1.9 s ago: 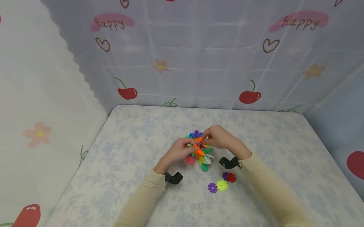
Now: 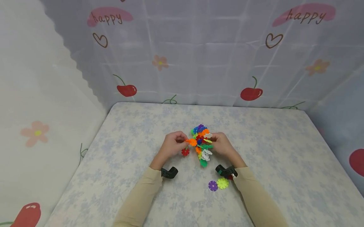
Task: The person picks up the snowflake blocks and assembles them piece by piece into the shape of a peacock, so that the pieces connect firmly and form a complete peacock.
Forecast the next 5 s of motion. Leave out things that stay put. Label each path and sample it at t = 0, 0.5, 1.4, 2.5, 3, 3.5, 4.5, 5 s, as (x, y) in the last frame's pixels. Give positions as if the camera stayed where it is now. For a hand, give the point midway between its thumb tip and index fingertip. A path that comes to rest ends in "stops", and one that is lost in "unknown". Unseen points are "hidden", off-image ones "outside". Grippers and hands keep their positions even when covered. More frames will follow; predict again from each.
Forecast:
red snowflake block: (230, 177) hidden hidden (231, 177) (209, 148) (200, 138) (200, 139) (191, 135)
purple snowflake block: (227, 174) (227, 174) (227, 174) (227, 174) (227, 174) (221, 168) (203, 144) (203, 149)
left hand: (190, 143) (191, 142) (192, 142) (192, 133) (209, 147) (200, 137) (198, 136) (193, 131)
right hand: (208, 142) (205, 146) (203, 144) (234, 177) (218, 158) (223, 167) (209, 160) (215, 185)

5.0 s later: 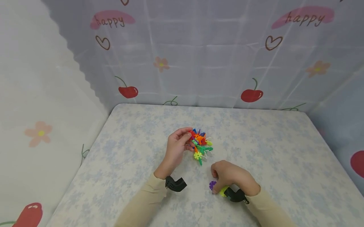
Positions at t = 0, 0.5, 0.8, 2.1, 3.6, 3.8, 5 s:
red snowflake block: (192, 136) (200, 141) (205, 152) (189, 133) (202, 153) (202, 153) (196, 154)
purple snowflake block: (204, 150) (204, 156) (204, 160) (184, 138) hidden hidden hidden
purple snowflake block: (213, 185) (214, 148) (211, 149) hidden (197, 159) (197, 158) (190, 159)
neon yellow snowflake block: (223, 192) (223, 192) (223, 192) (221, 189) (208, 146) (208, 147) (204, 151)
left hand: (194, 132) (201, 139) (206, 148) (189, 132) (202, 151) (202, 151) (196, 148)
right hand: (216, 186) (212, 156) (212, 151) (223, 185) (210, 149) (211, 149) (205, 156)

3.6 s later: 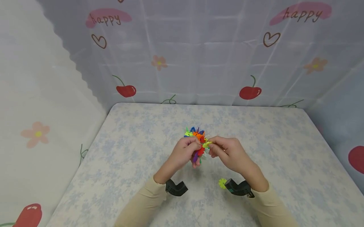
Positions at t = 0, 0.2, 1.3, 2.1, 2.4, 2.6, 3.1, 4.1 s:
red snowflake block: (201, 151) (201, 152) (195, 152) (189, 141) (194, 143) (196, 143) (194, 142) (195, 147)
purple snowflake block: (196, 157) (196, 157) (189, 158) (188, 147) (194, 149) (195, 150) (194, 148) (194, 152)
neon yellow snowflake block: (206, 144) (207, 145) (202, 149) (188, 134) (194, 136) (198, 135) (196, 134) (196, 139)
neon yellow snowflake block: (223, 183) (223, 183) (223, 183) (222, 182) (223, 181) (219, 156) (203, 137) (200, 139)
left hand: (201, 149) (201, 149) (195, 146) (192, 130) (192, 133) (196, 135) (198, 132) (194, 141)
right hand: (209, 147) (210, 148) (204, 155) (223, 183) (224, 184) (220, 162) (205, 139) (204, 143)

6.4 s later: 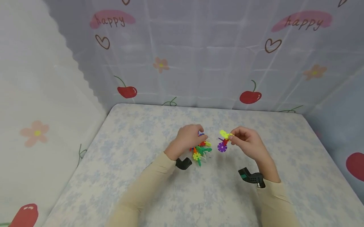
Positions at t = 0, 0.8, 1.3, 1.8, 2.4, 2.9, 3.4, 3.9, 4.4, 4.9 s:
red snowflake block: (225, 142) (223, 144) (225, 145) (219, 144) (216, 149) hidden hidden hidden hidden hidden
purple snowflake block: (222, 147) (221, 150) (223, 150) (218, 149) (215, 154) (214, 155) (210, 154) (218, 154) (215, 155) (209, 151)
neon yellow snowflake block: (229, 136) (226, 137) (228, 137) (221, 138) (217, 142) (216, 142) (215, 142) (219, 142) (216, 142) (212, 140)
neon yellow snowflake block: (224, 134) (221, 137) (222, 138) (213, 139) (210, 143) (209, 143) (207, 142) (212, 144) (208, 144) (205, 141)
left hand: (205, 135) (202, 142) (197, 136) (197, 135) (199, 141) (199, 141) (201, 139) (198, 140) (199, 140) (196, 139)
right hand: (231, 138) (228, 139) (229, 138) (222, 140) (217, 145) (216, 145) (215, 146) (218, 145) (215, 145) (211, 142)

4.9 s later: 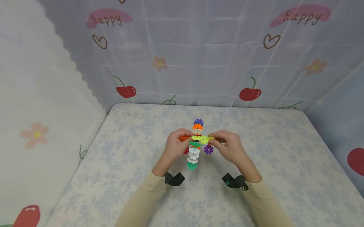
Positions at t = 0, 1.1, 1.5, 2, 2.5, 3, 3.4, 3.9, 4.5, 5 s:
neon yellow snowflake block: (211, 138) (208, 145) (208, 144) (207, 144) (208, 144) (208, 145) (209, 145) (209, 145) (207, 144) hidden
left hand: (196, 138) (195, 144) (195, 144) (195, 144) (193, 146) (192, 148) (194, 148) (192, 145) (189, 148) (198, 154)
right hand: (211, 140) (209, 147) (208, 146) (207, 146) (208, 144) (205, 145) (203, 148) (206, 147) (211, 144) (211, 135)

